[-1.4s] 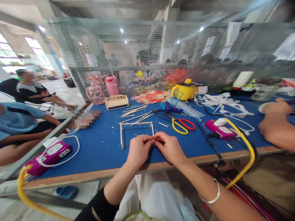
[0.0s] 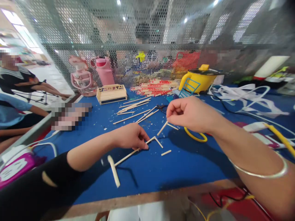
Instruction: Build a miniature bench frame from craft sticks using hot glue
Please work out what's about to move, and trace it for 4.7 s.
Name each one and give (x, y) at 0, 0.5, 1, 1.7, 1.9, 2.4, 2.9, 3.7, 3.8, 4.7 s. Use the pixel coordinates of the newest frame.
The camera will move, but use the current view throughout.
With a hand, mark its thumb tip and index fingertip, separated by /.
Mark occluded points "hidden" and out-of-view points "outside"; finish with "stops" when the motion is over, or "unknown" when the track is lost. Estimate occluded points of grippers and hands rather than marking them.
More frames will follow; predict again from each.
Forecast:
wooden craft stick frame: (135, 151) (134, 150) (135, 150) (138, 158) (140, 159) (140, 160) (140, 160) (139, 161) (139, 161) (141, 157)
left hand: (150, 150)/(151, 148) (148, 146)/(148, 145) (149, 148)/(147, 143) (151, 150)/(148, 144) (153, 149)/(149, 145) (152, 147)/(152, 144) (152, 146)/(153, 141) (151, 145)/(154, 141) (151, 145)/(154, 141) (143, 127)/(147, 125)
right hand: (169, 119)/(169, 121) (167, 124)/(167, 125) (163, 125)/(165, 126) (154, 131)/(156, 134) (155, 130)/(157, 134) (155, 127)/(156, 131) (155, 127)/(156, 132) (154, 131)/(153, 135) (153, 132)/(154, 136) (163, 124)/(156, 115)

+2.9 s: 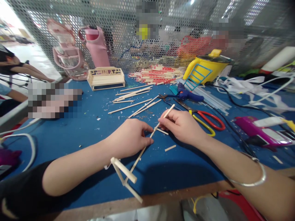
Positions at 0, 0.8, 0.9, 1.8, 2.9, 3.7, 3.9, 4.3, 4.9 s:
wooden craft stick frame: (141, 155) (139, 157) (139, 157) (143, 155) (143, 155) (135, 141) (133, 134) (133, 131) (132, 132)
left hand: (154, 140)/(155, 134) (154, 139)/(156, 134) (154, 139)/(156, 133) (145, 118)/(149, 116) (112, 197)/(109, 167) (113, 151)/(112, 154) (112, 135)/(110, 137) (113, 127)/(112, 127) (111, 124)/(113, 121)
right hand: (160, 118)/(160, 124) (158, 123)/(157, 127) (158, 123)/(157, 129) (172, 114)/(162, 103) (163, 137)/(156, 129) (155, 125)/(157, 129) (154, 125)/(155, 128) (156, 124)/(157, 127) (157, 125)/(157, 129)

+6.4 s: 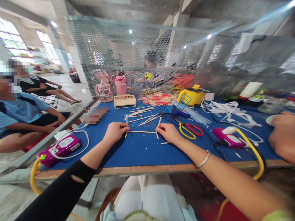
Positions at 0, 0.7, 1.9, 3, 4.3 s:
blue hot glue gun: (179, 113) (179, 113) (179, 113) (182, 108) (171, 132)
left hand: (129, 127)/(128, 127) (129, 127)/(129, 128) (138, 137)/(138, 133) (155, 127)/(156, 128) (155, 126)/(155, 127)
right hand: (155, 129)/(157, 133) (156, 129)/(156, 127) (175, 118)/(174, 116) (179, 112)/(178, 111) (173, 136)/(169, 131)

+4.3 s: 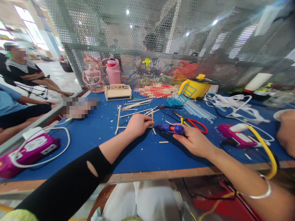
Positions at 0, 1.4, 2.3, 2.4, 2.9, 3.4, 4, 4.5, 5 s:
blue hot glue gun: (171, 129) (171, 121) (188, 101) (185, 102) (204, 62) (176, 104) (182, 106) stops
left hand: (153, 122)/(153, 123) (152, 123)/(154, 124) (153, 123)/(154, 124) (153, 123)/(155, 124) (153, 123)/(155, 124) (153, 123)/(155, 124) (152, 125)/(154, 124) (149, 127)/(150, 128) (149, 127)/(150, 127)
right hand: (174, 135)/(169, 128) (174, 123)/(178, 129) (188, 106)/(187, 102) (186, 106)/(186, 102) (206, 72)/(207, 56) (182, 107)/(178, 99) (155, 123)/(155, 124) stops

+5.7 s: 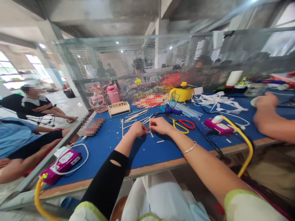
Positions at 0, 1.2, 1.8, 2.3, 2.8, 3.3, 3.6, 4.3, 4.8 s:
left hand: (147, 133)/(147, 132) (148, 132)/(147, 132) (146, 132)/(147, 133) (146, 132)/(147, 133) (146, 132)/(147, 132) (142, 124)/(146, 117) (142, 121)/(151, 116) (145, 120)/(151, 117) (145, 120)/(151, 117)

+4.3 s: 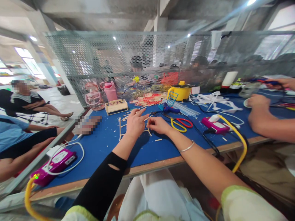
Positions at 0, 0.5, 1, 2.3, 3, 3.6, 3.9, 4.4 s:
left hand: (144, 118)/(149, 115) (144, 118)/(149, 115) (143, 118)/(149, 116) (144, 119)/(150, 115) (142, 131)/(145, 128) (145, 154)/(148, 148) (146, 155)/(151, 150) (147, 155)/(152, 150)
right hand: (148, 126)/(149, 127) (148, 126)/(150, 127) (153, 119)/(150, 118) (148, 125)/(148, 126) (156, 119)/(152, 117) (146, 116)/(144, 117) (136, 117)/(135, 117) (141, 108)/(141, 109)

